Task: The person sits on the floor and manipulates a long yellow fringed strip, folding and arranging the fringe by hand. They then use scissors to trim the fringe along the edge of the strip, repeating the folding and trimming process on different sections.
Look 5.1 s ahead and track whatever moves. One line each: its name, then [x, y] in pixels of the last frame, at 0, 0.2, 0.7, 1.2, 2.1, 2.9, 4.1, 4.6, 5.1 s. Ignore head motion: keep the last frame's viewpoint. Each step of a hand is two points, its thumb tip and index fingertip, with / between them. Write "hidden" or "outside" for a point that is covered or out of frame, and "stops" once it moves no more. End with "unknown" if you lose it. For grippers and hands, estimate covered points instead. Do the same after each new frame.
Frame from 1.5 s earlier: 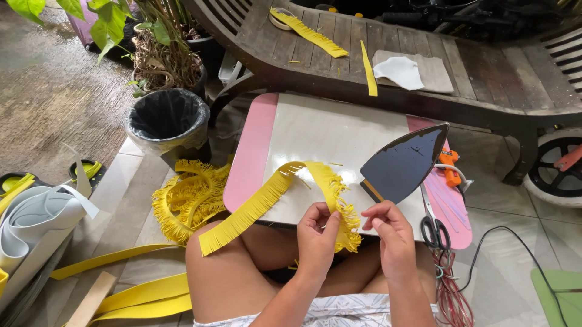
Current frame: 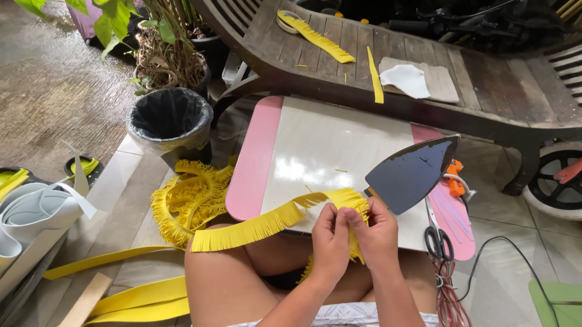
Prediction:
long yellow fringed strip: [338, 197] [332, 187] [329, 191] [318, 185] [325, 185] [323, 190] [315, 194] [318, 190] [318, 190]
left hand: [346, 211]/[346, 224] [348, 208]/[341, 224] [347, 212]/[340, 227] [324, 199]/[327, 209] [331, 205]/[326, 207] [329, 200]/[324, 223] [341, 209]/[331, 228] [334, 211]/[329, 226] [317, 209]/[329, 217]
right hand: [348, 211]/[356, 218] [343, 213]/[353, 222] [326, 226]/[341, 233] [385, 205]/[368, 200] [324, 220]/[339, 207] [324, 240]/[322, 236] [344, 246]/[351, 236] [347, 266]/[332, 252] [387, 242]/[357, 232]

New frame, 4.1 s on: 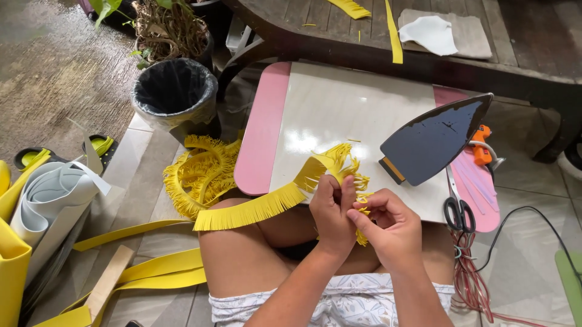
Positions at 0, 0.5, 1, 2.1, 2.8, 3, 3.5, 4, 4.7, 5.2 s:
long yellow fringed strip: [324, 163] [326, 160] [327, 160] [355, 172] [348, 172] [353, 173] [348, 197] [368, 189] [350, 186] [352, 187]
left hand: [351, 179]/[340, 198] [344, 181]/[338, 197] [326, 180]/[338, 187] [380, 216]/[374, 212] [373, 212]/[366, 211] [376, 222]/[374, 207] [381, 228]/[378, 214] [370, 214]/[371, 191] [373, 221]/[359, 194] [365, 215]/[361, 203]
right hand: [353, 217]/[362, 207] [356, 237]/[340, 223] [399, 213]/[367, 203] [383, 219]/[388, 209] [377, 216]/[384, 217] [382, 217]/[388, 213] [388, 222]/[388, 224] [388, 226]/[395, 223] [404, 222]/[397, 205] [374, 227]/[376, 225]

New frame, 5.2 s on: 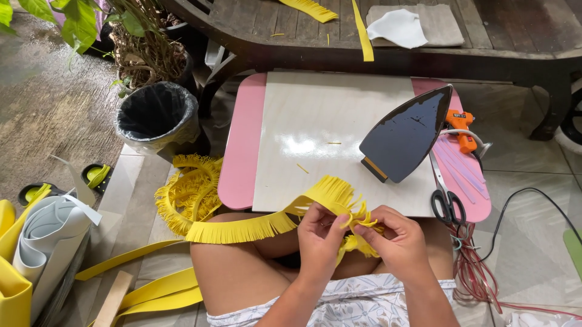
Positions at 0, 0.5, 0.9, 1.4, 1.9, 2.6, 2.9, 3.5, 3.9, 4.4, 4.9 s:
long yellow fringed strip: [331, 193] [312, 182] [300, 173] [314, 160] [326, 169] [341, 196] [350, 204] [355, 209] [344, 202] [347, 212] [330, 215]
left hand: [345, 220]/[341, 208] [311, 189]/[318, 175] [300, 171]/[314, 166] [323, 181]/[323, 174] [329, 185]/[330, 180] [353, 224]/[349, 210] [357, 230]/[353, 220] [355, 231]/[350, 222] [350, 224]/[345, 220] [356, 238]/[357, 221] [358, 233]/[353, 220]
right hand: [358, 231]/[360, 229] [386, 221]/[337, 226] [342, 254]/[335, 252] [349, 224]/[341, 225] [359, 227]/[349, 243] [374, 237]/[366, 211] [367, 223]/[371, 220] [373, 227]/[378, 217] [362, 235]/[362, 228] [370, 242]/[370, 235] [367, 245]/[367, 237]

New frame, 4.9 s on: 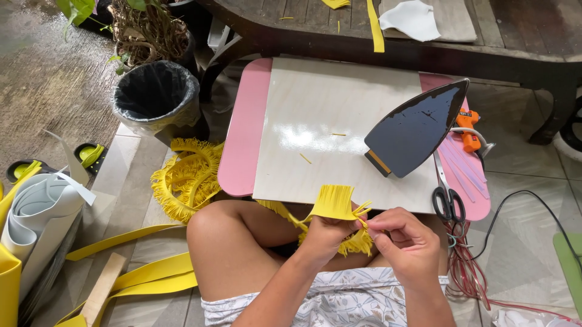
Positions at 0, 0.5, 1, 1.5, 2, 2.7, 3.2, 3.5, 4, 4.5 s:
left hand: [362, 225]/[358, 211] [352, 211]/[351, 197] [361, 223]/[361, 212] [351, 211]/[345, 197] [358, 220]/[358, 210] [350, 213]/[350, 214] [357, 224]/[357, 210] [344, 216]/[344, 203] [358, 225]/[360, 217] [355, 221]/[357, 210]
right hand: [372, 237]/[373, 229] [366, 231]/[370, 194] [375, 225]/[379, 218] [364, 229]/[367, 211] [368, 225]/[375, 209] [367, 227]/[373, 212] [378, 220]/[377, 201] [382, 223]/[371, 204] [372, 221]/[375, 211] [368, 234]/[369, 214]

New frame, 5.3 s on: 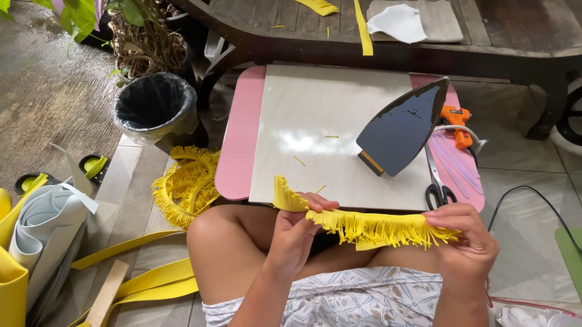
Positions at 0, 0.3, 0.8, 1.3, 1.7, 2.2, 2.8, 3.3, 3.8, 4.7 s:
long yellow fringed strip: [350, 223] [343, 186] [347, 186] [344, 188] [340, 197] [343, 208] [331, 219] [335, 217] [326, 215] [348, 209]
left hand: [319, 220]/[316, 210] [311, 190]/[316, 179] [372, 240]/[374, 232] [364, 238]/[370, 226] [362, 235]/[361, 230] [359, 238]/[364, 230] [349, 227]/[349, 216] [356, 235]/[354, 236] [349, 229]/[350, 214] [357, 235]/[359, 223]
right hand: [424, 233]/[433, 224] [402, 226]/[412, 213] [386, 221]/[386, 213] [384, 243]/[388, 230] [377, 246]/[380, 234] [379, 241]/[383, 229] [376, 240]/[371, 222] [369, 243]/[375, 232] [369, 240]/[372, 230] [376, 234]/[374, 222]

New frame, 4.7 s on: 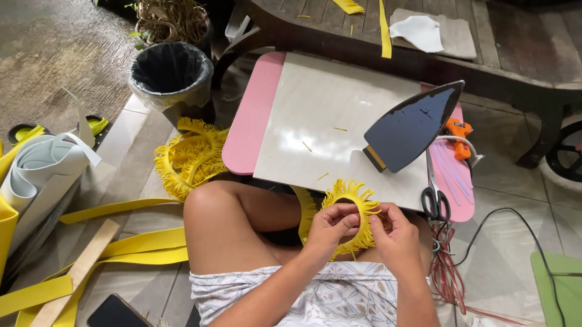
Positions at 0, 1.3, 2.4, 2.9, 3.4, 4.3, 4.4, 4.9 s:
long yellow fringed strip: [350, 194] [337, 189] [343, 197] [358, 212] [387, 230] [255, 156] [260, 150] [316, 173]
left hand: [356, 219]/[358, 209] [349, 212]/[351, 204] [349, 214]/[344, 197] [323, 201]/[329, 188] [296, 197]/[302, 190] [224, 136]/[234, 139] [236, 140]/[242, 135] [333, 191]/[325, 178]
right hand: [373, 220]/[373, 210] [362, 222]/[370, 212] [370, 231]/[377, 208] [437, 247]/[442, 235] [497, 269]/[497, 247] [439, 230]/[438, 224] [416, 235]/[413, 229] [345, 223]/[357, 190]

